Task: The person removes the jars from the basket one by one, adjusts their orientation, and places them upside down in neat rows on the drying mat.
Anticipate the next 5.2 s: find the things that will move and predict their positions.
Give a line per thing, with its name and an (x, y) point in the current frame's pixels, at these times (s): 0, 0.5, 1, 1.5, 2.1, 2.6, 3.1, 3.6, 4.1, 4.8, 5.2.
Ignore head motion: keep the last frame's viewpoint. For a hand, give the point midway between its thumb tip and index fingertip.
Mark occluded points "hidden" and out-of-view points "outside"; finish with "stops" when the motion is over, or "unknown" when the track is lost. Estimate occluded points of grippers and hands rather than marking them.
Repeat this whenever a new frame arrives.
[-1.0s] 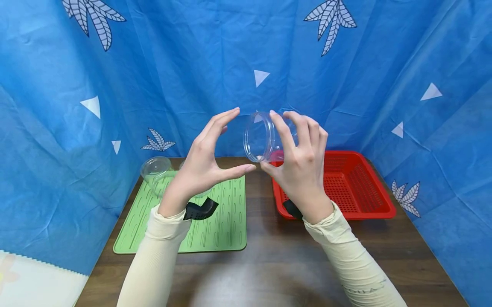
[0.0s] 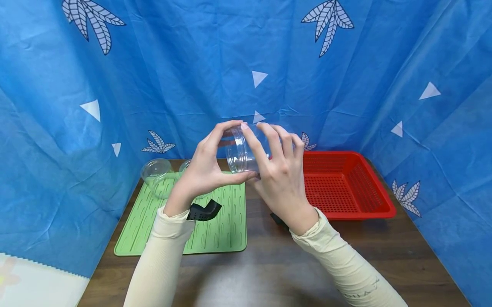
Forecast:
clear plastic jar: (251, 148) (253, 155) (256, 157) (258, 160) (256, 158) (249, 153) (236, 151) (229, 161) (226, 170) (223, 172) (221, 173)
left hand: (248, 150) (239, 155) (239, 157) (241, 160) (233, 158) (216, 176) (184, 200) (152, 229) (151, 231) unknown
right hand: (242, 146) (268, 147) (280, 147) (278, 153) (277, 150) (260, 146) (237, 144) (228, 153) (222, 162) (217, 165) (215, 165)

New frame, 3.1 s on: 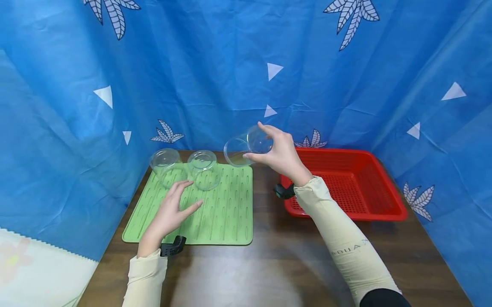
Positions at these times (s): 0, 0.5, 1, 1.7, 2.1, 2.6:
clear plastic jar: (248, 146) (240, 155) (236, 164) (232, 166) stops
left hand: (194, 192) (160, 219) (159, 221) unknown
right hand: (250, 138) (239, 147) (232, 156) (227, 158) stops

